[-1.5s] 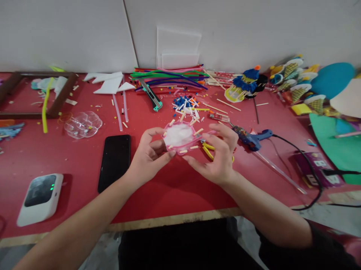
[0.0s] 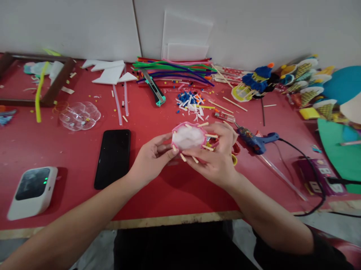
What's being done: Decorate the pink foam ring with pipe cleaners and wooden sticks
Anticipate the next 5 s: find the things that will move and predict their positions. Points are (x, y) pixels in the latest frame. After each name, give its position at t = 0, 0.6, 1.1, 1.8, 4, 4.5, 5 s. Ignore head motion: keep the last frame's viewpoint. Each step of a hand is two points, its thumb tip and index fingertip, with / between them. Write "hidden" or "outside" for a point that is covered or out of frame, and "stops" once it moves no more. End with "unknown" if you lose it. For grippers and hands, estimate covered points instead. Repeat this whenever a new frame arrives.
pink foam ring with sticks and pipe cleaner: (188, 139) (189, 141) (189, 141) (187, 138) (172, 126) (175, 132) (178, 131)
left hand: (182, 150)/(177, 135) (181, 150)/(180, 141) (181, 150)/(180, 142) (181, 149)/(179, 141) (167, 138)/(161, 139) (171, 141)/(169, 138) (173, 142)/(170, 135)

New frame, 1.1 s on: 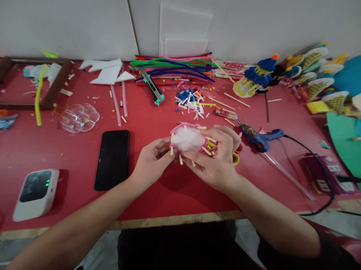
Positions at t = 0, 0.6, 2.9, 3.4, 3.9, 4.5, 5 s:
pink foam ring with sticks and pipe cleaner: (188, 140) (186, 138) (170, 126) (174, 132) (177, 130) (185, 132) (186, 131)
left hand: (180, 151)/(179, 142) (180, 149)/(178, 141) (165, 139)/(159, 140) (170, 141)/(167, 138) (171, 143)/(169, 135) (174, 148)/(168, 131) (176, 156)/(174, 147)

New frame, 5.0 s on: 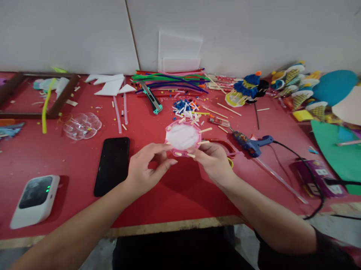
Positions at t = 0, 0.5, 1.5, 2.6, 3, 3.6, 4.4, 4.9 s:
pink foam ring with sticks and pipe cleaner: (183, 137) (178, 143) (176, 141) (181, 142) (178, 141) (172, 135) (173, 136) (175, 139)
left hand: (174, 161)/(171, 153) (175, 165)/(177, 158) (174, 160)/(174, 158) (172, 162)/(177, 162) (170, 159)/(173, 160) (166, 152)/(164, 154) (167, 150)/(166, 150) (165, 152)/(166, 155)
right hand: (186, 150)/(190, 158) (182, 156)/(183, 161) (192, 155)/(185, 157) (188, 163)/(178, 163) (187, 164)/(175, 161) (186, 163)/(176, 158) (183, 164)/(172, 154) (188, 171)/(180, 170)

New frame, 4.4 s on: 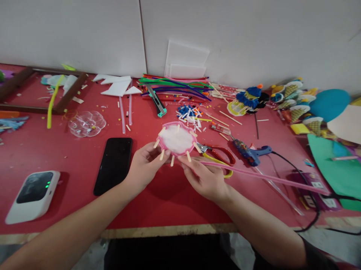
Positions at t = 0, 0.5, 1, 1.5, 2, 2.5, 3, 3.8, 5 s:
pink foam ring with sticks and pipe cleaner: (177, 140) (179, 143) (173, 140) (177, 144) (173, 142) (177, 145) (182, 147) stops
left hand: (171, 153)/(170, 153) (169, 154)/(169, 158) (166, 152)/(167, 154) (167, 154)/(169, 154) (165, 152)/(167, 154) (170, 156)/(170, 153) (176, 161)/(178, 158) (179, 163)/(179, 161) (173, 160)/(174, 155)
right hand: (186, 168)/(175, 157) (191, 175)/(183, 173) (191, 172)/(184, 173) (201, 155)/(197, 151) (204, 147)/(196, 147) (178, 172)/(179, 163) (179, 165)/(179, 162) (183, 162)/(181, 163) (177, 172)/(176, 162)

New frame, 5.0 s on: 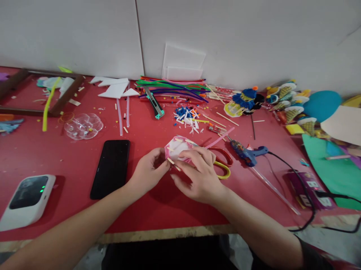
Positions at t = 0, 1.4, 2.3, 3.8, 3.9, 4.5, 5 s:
pink foam ring with sticks and pipe cleaner: (179, 149) (171, 146) (171, 157) (168, 148) (166, 145) (162, 141) (159, 134)
blue hot glue gun: (246, 154) (246, 154) (246, 154) (246, 154) (243, 152) (274, 139) (219, 155)
left hand: (171, 162)/(172, 157) (156, 151)/(160, 144) (167, 157)/(165, 154) (157, 152)/(153, 147) (155, 150)/(150, 146) (156, 146)/(149, 144) (154, 143)/(147, 141)
right hand: (175, 174)/(173, 164) (193, 153)/(184, 153) (191, 160)/(184, 158) (250, 144)/(239, 138) (255, 150)/(241, 141) (256, 147)/(256, 141) (212, 164)/(205, 156)

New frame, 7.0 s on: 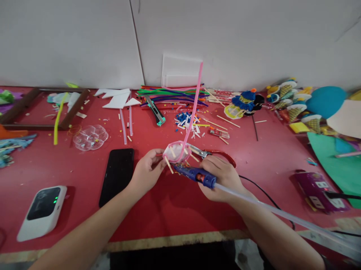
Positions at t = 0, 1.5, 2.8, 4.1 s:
pink foam ring with sticks and pipe cleaner: (177, 152) (174, 150) (174, 150) (168, 146)
blue hot glue gun: (197, 175) (201, 172) (253, 165) (253, 165)
left hand: (168, 161)/(168, 154) (168, 159)/(167, 152) (168, 157)/(164, 154) (163, 153)/(158, 151)
right hand: (203, 177)/(202, 176) (207, 175)/(204, 172) (228, 158)/(222, 153) (205, 141)/(208, 153)

